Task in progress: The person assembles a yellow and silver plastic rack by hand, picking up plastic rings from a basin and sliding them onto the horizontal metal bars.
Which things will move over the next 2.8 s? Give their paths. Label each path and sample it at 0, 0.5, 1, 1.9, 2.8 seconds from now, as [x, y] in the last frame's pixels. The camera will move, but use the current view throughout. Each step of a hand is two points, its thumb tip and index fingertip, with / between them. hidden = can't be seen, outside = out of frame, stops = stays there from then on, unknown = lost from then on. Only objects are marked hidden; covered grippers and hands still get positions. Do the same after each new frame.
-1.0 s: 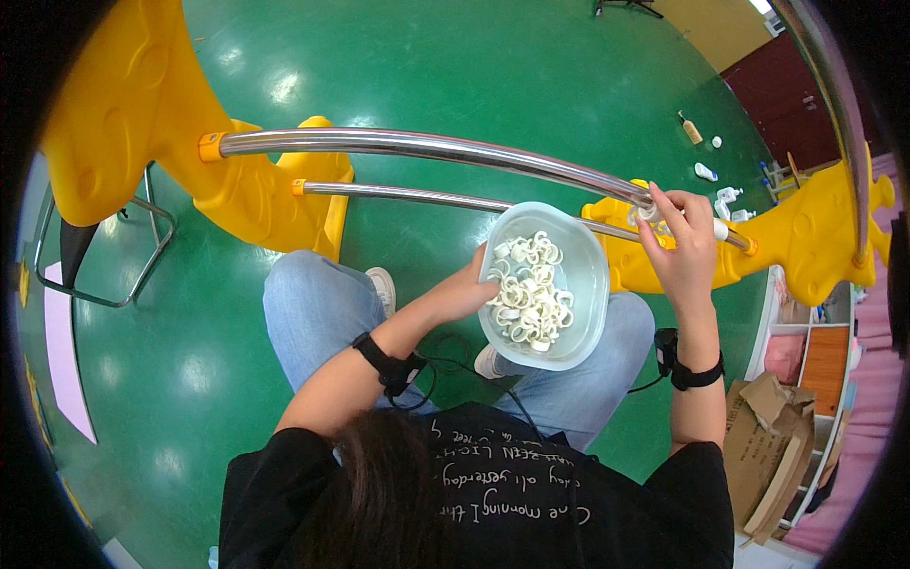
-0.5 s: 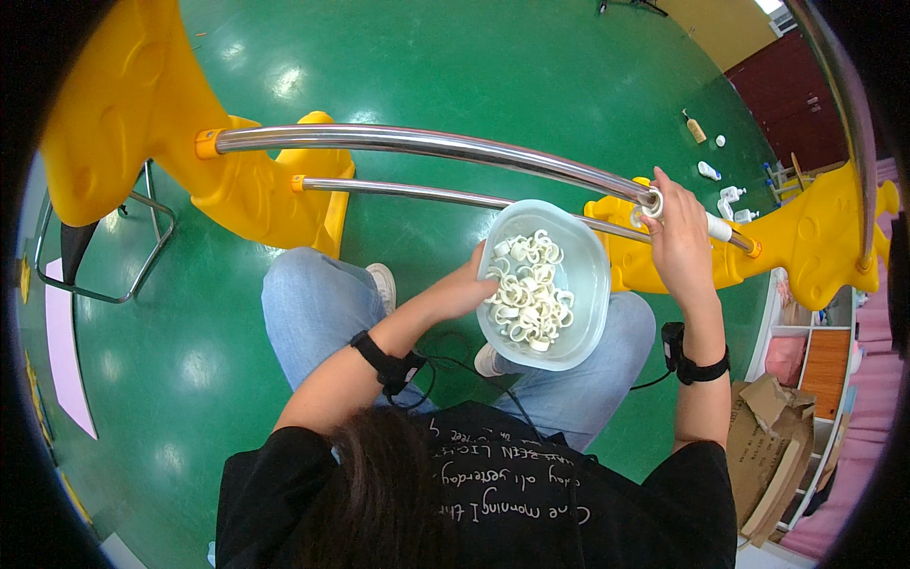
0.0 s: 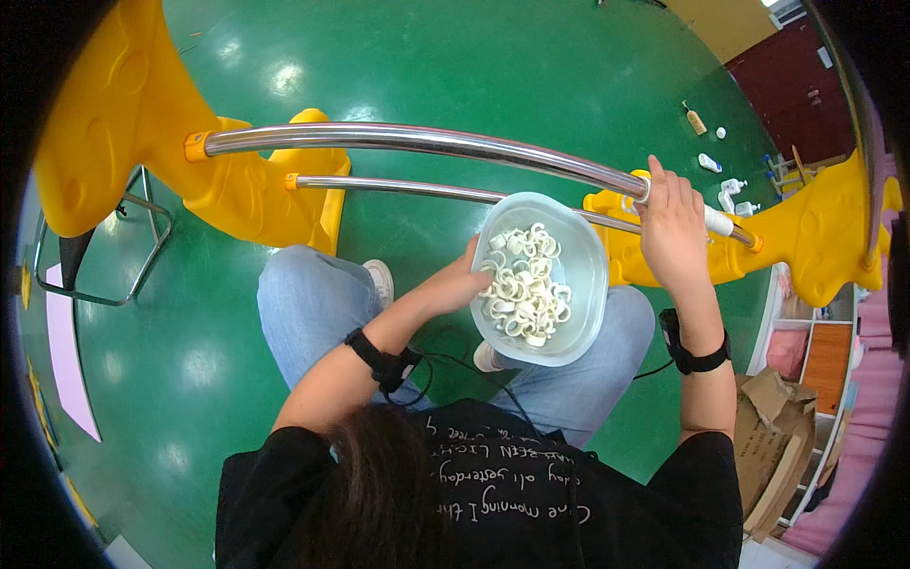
right hand: [641, 205]/[655, 162] [637, 202]/[647, 177] [641, 204]/[650, 180] [539, 299]/[527, 276] [554, 281]/[553, 255]

